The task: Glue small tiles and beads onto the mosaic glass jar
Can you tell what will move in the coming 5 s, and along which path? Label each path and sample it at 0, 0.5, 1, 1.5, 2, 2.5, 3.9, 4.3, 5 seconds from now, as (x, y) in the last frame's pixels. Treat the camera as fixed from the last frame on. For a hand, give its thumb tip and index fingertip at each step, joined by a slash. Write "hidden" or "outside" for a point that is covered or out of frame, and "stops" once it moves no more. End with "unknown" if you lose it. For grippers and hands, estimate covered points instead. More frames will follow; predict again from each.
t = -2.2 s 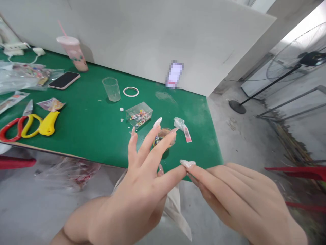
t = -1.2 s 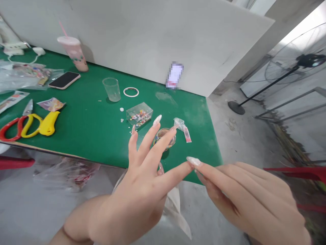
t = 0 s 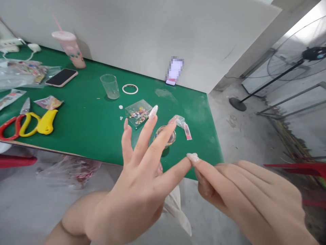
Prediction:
left hand: (162, 167)/(189, 159) (166, 166)/(186, 162) (162, 158)/(182, 158) (159, 153)/(187, 147) (157, 144)/(180, 145) (159, 148)/(186, 143) (163, 154)/(189, 148) (169, 157)/(184, 148) (161, 157)/(182, 150)
right hand: (205, 175)/(191, 164) (208, 176)/(189, 163) (201, 174)/(185, 160) (200, 157)/(189, 150) (191, 160)/(182, 146) (196, 146)/(190, 145) (202, 165)/(190, 150) (205, 167)/(186, 150) unknown

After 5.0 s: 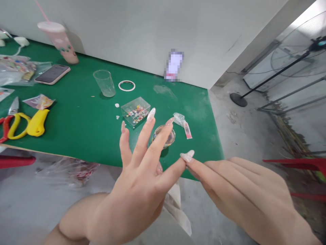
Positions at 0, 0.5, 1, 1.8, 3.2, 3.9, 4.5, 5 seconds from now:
left hand: (157, 166)/(182, 158) (157, 165)/(181, 159) (157, 163)/(185, 160) (156, 161)/(185, 168) (158, 162)/(186, 164) (156, 163)/(185, 166) (154, 177)/(182, 177) (162, 194)/(198, 165)

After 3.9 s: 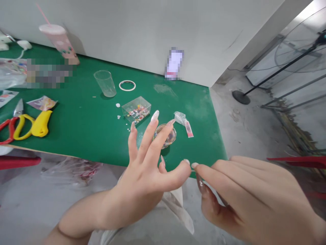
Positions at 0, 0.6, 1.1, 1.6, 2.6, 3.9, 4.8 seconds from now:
left hand: (157, 161)/(186, 164) (155, 175)/(183, 175) (163, 192)/(198, 163) (167, 216)/(200, 158) (170, 195)/(186, 144) (170, 212)/(200, 150) (183, 218)/(202, 152)
right hand: (210, 175)/(199, 181) (208, 177)/(199, 172) (211, 179)/(192, 164) (211, 175)/(195, 159) (193, 168)/(186, 155) (210, 160)/(198, 158) (214, 163)/(202, 168)

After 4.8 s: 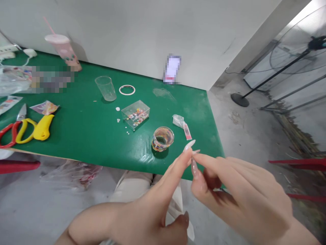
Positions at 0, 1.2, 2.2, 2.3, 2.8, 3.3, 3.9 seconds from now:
left hand: (178, 217)/(192, 152) (175, 210)/(192, 151) unknown
right hand: (203, 162)/(194, 168) (199, 164)/(190, 161) (202, 161)/(193, 160) (201, 160)/(193, 158) (190, 157)/(185, 151) (188, 153)/(183, 149) (188, 153)/(183, 149)

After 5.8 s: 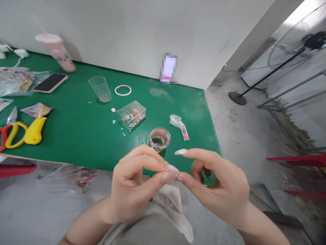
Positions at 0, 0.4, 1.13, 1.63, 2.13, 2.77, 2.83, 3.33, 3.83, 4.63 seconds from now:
left hand: (172, 171)/(175, 175) (168, 160)/(167, 178) (168, 160)/(166, 176) (158, 159)/(162, 170) (162, 161)/(166, 165) (167, 157)/(167, 164) (166, 157)/(166, 163) (168, 168)/(171, 167) (171, 173)/(168, 176) (177, 182)/(166, 193)
right hand: (179, 167)/(181, 157) (173, 174)/(174, 152) (175, 172)/(178, 149) (176, 170)/(178, 148) (188, 180)/(168, 166) (193, 185)/(167, 166) (193, 186)/(168, 167) (201, 192)/(170, 170) (203, 211)/(164, 186) (230, 175)/(167, 177)

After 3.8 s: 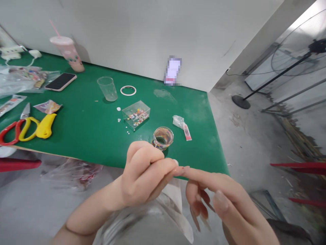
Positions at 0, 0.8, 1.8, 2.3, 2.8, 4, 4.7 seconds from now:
left hand: (177, 163)/(174, 166) (183, 169)/(173, 180) (179, 165)/(176, 182) (140, 170)/(138, 185) (105, 183)/(103, 189) (126, 127)/(127, 124) (132, 126)/(131, 125)
right hand: (207, 193)/(171, 173) (232, 164)/(174, 166) (204, 163)/(159, 167) (208, 169)/(184, 156) (161, 160)/(182, 133) (160, 140)/(170, 120) (160, 142)/(170, 120)

